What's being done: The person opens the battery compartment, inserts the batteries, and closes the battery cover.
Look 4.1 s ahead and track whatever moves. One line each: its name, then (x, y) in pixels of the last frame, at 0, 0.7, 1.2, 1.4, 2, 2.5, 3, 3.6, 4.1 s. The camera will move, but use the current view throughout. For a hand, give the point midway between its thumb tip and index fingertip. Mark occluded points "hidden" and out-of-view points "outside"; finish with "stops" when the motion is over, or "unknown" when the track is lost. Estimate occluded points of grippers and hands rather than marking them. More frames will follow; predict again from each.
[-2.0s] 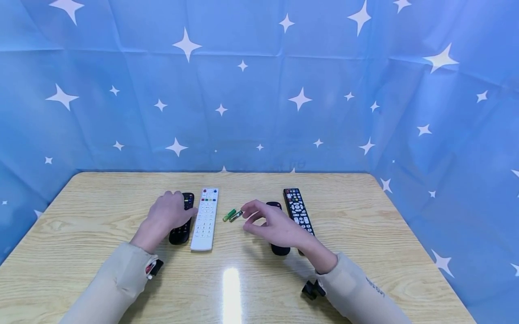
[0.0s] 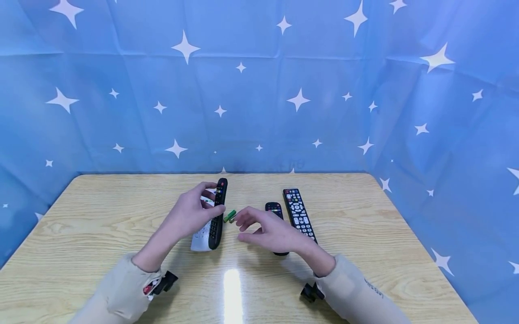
black rounded remote control: (218, 213) (229, 212) (230, 207) (231, 205) (228, 201) (226, 201) (227, 201) (231, 203) (233, 203)
left hand: (227, 196) (234, 194) (233, 190) (232, 189) (226, 185) (223, 184) (225, 185) (230, 184) (232, 185)
right hand: (242, 229) (240, 230) (241, 226) (241, 222) (238, 217) (236, 219) (237, 220) stops

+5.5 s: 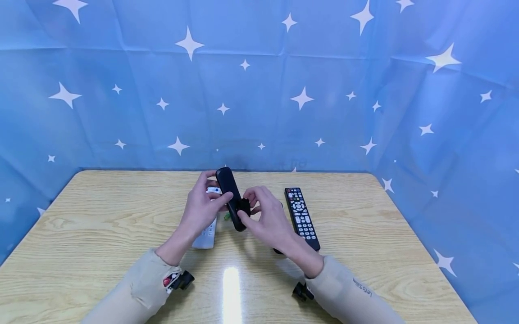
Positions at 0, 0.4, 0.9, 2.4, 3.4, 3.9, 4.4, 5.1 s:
black rounded remote control: (232, 199) (227, 198) (218, 199) (213, 199) (213, 201) (215, 202) stops
black battery cover: (244, 208) (250, 206) (250, 220) (254, 238) stops
left hand: (232, 183) (227, 183) (218, 182) (214, 183) (214, 184) (216, 185) stops
right hand: (248, 206) (252, 205) (249, 220) (244, 220) (248, 224) (247, 222) (244, 214) (233, 212)

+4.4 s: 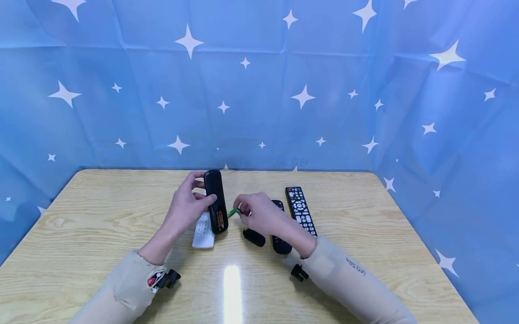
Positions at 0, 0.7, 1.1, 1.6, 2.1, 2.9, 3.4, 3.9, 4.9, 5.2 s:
black rounded remote control: (216, 202) (219, 202) (220, 202) (221, 201) (222, 200) (223, 199) (224, 201) (226, 201) stops
green and black battery: (242, 212) (229, 210) (227, 212) (228, 212) (230, 214) (230, 217) (231, 219) (232, 220) (232, 216) (233, 215)
left hand: (218, 185) (220, 186) (221, 185) (222, 185) (222, 184) (224, 183) (224, 185) (228, 186) stops
right hand: (244, 214) (233, 211) (232, 213) (233, 213) (234, 207) stops

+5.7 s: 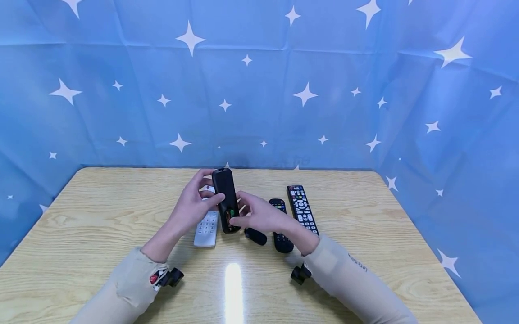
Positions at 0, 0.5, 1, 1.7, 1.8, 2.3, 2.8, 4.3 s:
black rounded remote control: (226, 201) (221, 201) (217, 202) (217, 203) (216, 203) (220, 202) (219, 200) (219, 196)
green and black battery: (232, 216) (227, 218) (223, 218) (221, 220) (221, 220) (224, 219) (225, 217) (228, 209)
left hand: (228, 184) (223, 184) (219, 185) (219, 186) (218, 186) (221, 186) (220, 184) (218, 181)
right hand: (234, 213) (242, 201) (241, 210) (244, 213) (244, 213) (249, 214) (252, 207) (242, 218)

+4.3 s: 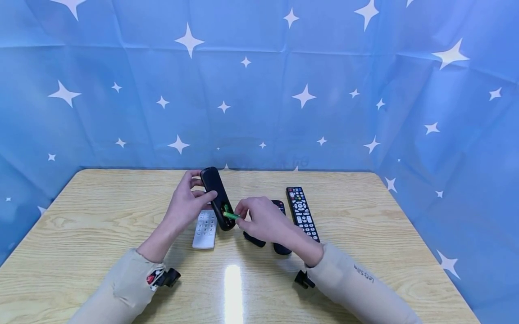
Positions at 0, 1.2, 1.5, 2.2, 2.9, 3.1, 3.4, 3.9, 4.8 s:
right hand: (241, 220) (237, 215) (236, 208) (234, 209) (234, 210) (235, 210) (235, 211) (241, 210) (255, 236)

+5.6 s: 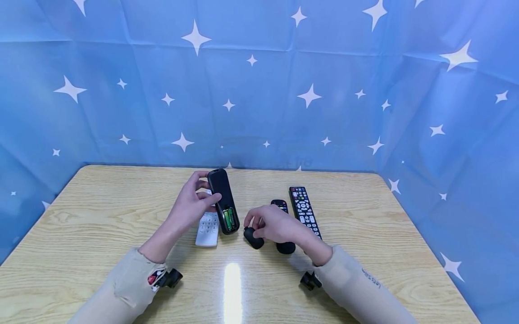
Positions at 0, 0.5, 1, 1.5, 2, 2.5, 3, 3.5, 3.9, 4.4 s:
black rounded remote control: (224, 201) (223, 201) (225, 201) (230, 204) (232, 205) (233, 206) (233, 206) (234, 205) stops
black battery cover: (253, 238) (252, 237) (248, 227) (241, 223) stops
left hand: (223, 185) (223, 185) (225, 186) (230, 188) (232, 188) (233, 189) (234, 188) stops
right hand: (255, 232) (255, 231) (253, 222) (247, 219) (246, 222) (245, 219) (248, 214) stops

